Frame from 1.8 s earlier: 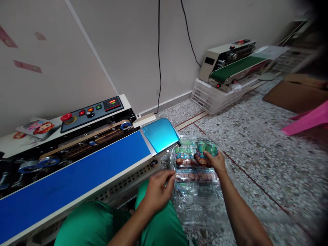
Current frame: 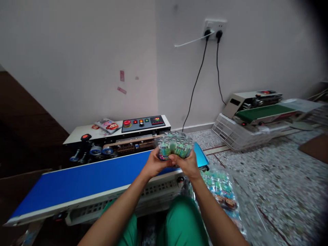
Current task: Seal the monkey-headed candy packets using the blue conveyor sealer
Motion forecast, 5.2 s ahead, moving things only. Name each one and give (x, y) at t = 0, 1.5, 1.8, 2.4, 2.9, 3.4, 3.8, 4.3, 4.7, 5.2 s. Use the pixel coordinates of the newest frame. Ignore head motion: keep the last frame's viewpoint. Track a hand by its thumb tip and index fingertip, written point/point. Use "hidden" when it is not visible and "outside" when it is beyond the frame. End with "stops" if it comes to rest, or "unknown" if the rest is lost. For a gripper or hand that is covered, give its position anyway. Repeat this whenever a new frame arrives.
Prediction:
bunch of monkey candy packets: (174, 147) (149, 145) (147, 146) (143, 146) (145, 147) (144, 146) (143, 146) (146, 146) (143, 146) (144, 146)
monkey candy packet: hidden (165, 137) (179, 140) (165, 149) (129, 157) (129, 157) (129, 157) hidden hidden hidden
monkey candy packet: hidden hidden hidden hidden (165, 140) (173, 149) (152, 154) (111, 164) stops
monkey candy packet: hidden hidden hidden hidden hidden hidden hidden (159, 144) (175, 145) (166, 150)
left hand: (176, 163)/(172, 151) (157, 154)/(154, 147) (154, 155)/(151, 148) (152, 154)/(149, 149) (154, 155)/(151, 149) (152, 154)/(149, 149) (152, 155)/(149, 148) (155, 154)/(151, 149) (150, 153)/(147, 148) (152, 154)/(148, 149)
right hand: (170, 156)/(174, 146) (167, 138)/(162, 138) (183, 134)/(183, 132) (167, 140)/(169, 139) (175, 136)/(173, 135) (177, 142)/(178, 143) (157, 144)/(156, 140) (164, 141)/(164, 140) (180, 138)/(180, 138) (170, 141)/(170, 140)

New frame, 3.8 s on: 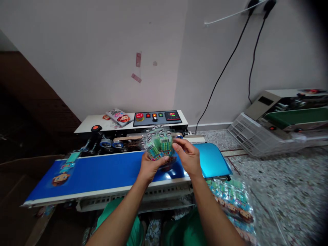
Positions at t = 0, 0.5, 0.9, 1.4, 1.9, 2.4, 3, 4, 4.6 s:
monkey candy packet: (166, 155) (122, 162) (122, 162) (122, 162) hidden hidden hidden hidden hidden
monkey candy packet: hidden (176, 145) (194, 147) (181, 151) (142, 161) (142, 161) (142, 161) hidden hidden
monkey candy packet: hidden hidden hidden hidden (183, 145) (189, 150) hidden (64, 170) hidden
monkey candy packet: hidden hidden hidden hidden hidden hidden (169, 146) (196, 147) (178, 157)
right hand: (175, 146)/(174, 141) (185, 143)/(184, 142) (201, 140)/(200, 139) (187, 141)/(187, 140) (195, 140)/(192, 139) (195, 143)/(195, 142) (177, 144)/(174, 139) (204, 139)/(202, 139) (184, 138)/(182, 137)

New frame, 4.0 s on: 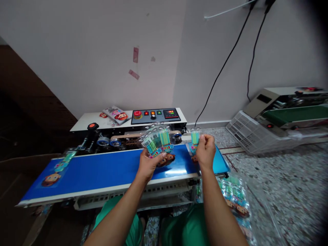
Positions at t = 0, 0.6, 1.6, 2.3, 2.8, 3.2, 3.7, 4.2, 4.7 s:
monkey candy packet: (194, 145) (176, 155) (176, 155) hidden hidden hidden hidden hidden hidden
monkey candy packet: hidden hidden (183, 149) (134, 159) (134, 159) (134, 159) hidden hidden hidden
monkey candy packet: hidden hidden hidden (175, 142) (192, 147) (180, 150) (140, 156) stops
monkey candy packet: hidden hidden hidden hidden hidden hidden (171, 145) (194, 144) (179, 151)
right hand: (202, 137)/(201, 137) (182, 136)/(180, 135) (189, 139)/(190, 140) (174, 143)/(175, 141) (196, 138)/(194, 143) (183, 138)/(183, 139) (178, 140)/(177, 142) (200, 135)/(200, 138) (184, 138)/(183, 138)

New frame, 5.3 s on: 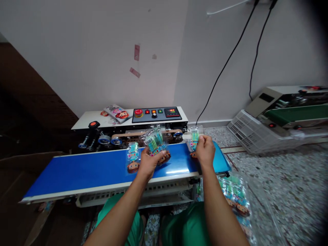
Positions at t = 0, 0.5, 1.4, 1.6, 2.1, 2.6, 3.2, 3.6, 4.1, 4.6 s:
monkey candy packet: (194, 142) (176, 151) (176, 151) (176, 151) hidden hidden hidden hidden hidden hidden
monkey candy packet: hidden hidden (176, 139) (181, 137) (188, 141) (184, 146) (149, 153) (115, 160) (115, 160) hidden
monkey candy packet: hidden hidden hidden hidden hidden hidden (187, 139) (189, 146) (57, 168) (57, 168)
right hand: (201, 137)/(200, 137) (182, 137)/(179, 135) (175, 142)/(174, 140) (187, 139)/(179, 139) (193, 137)/(189, 136) (189, 139)/(188, 142) (193, 139)/(190, 137) (196, 138)/(194, 140) (180, 138)/(177, 135) (198, 136)/(199, 134)

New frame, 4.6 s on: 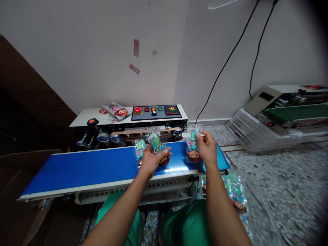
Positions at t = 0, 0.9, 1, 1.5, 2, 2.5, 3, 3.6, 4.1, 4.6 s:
monkey candy packet: (193, 143) (147, 147) (147, 147) (147, 147) (147, 147) hidden hidden hidden hidden hidden
monkey candy packet: hidden (179, 140) (188, 144) (185, 146) (147, 153) (147, 153) (68, 156) (102, 146) (175, 156) (170, 159)
monkey candy packet: hidden (159, 147) (160, 148) (163, 150) (166, 148) (195, 141) (196, 143) (172, 152) stops
left hand: (169, 150)/(164, 144) (172, 153)/(170, 148) (172, 153)/(169, 147) (176, 158)/(173, 152) (178, 159)/(176, 155) (159, 147)/(159, 146) (68, 166)/(59, 170) (107, 156)/(106, 157) (160, 146)/(165, 145) (161, 145)/(161, 146)
right hand: (198, 134)/(199, 132) (190, 136)/(185, 136) (196, 134)/(192, 136) (188, 135)/(186, 137) (173, 147)/(170, 147) (204, 136)/(202, 136) (202, 137)/(199, 139) (181, 135)/(179, 135) (172, 150)/(172, 144) (173, 144)/(175, 135)

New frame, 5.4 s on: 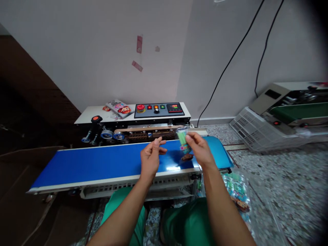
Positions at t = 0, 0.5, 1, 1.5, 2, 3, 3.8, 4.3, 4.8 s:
monkey candy packet: (184, 145) (188, 143) (175, 172) (175, 172) (175, 172) hidden hidden hidden hidden
bunch of monkey candy packets: hidden hidden (212, 180) (212, 180) (212, 180) (229, 193) (216, 149) (212, 148) (175, 140)
left hand: (158, 141)/(162, 138) (156, 141)/(161, 140) (186, 173)/(188, 161) (236, 232)/(242, 220) (233, 220)/(236, 214) (232, 217)/(235, 211) (232, 163)/(226, 144) (219, 169)/(214, 145) (183, 153)/(178, 140)
right hand: (187, 137)/(185, 136) (189, 135)/(190, 133) (262, 166)/(255, 162) (226, 183)/(228, 187) (210, 175)/(217, 180) (229, 192)/(229, 191) (215, 158)/(219, 145) (210, 159)/(211, 145) (186, 137)/(176, 134)

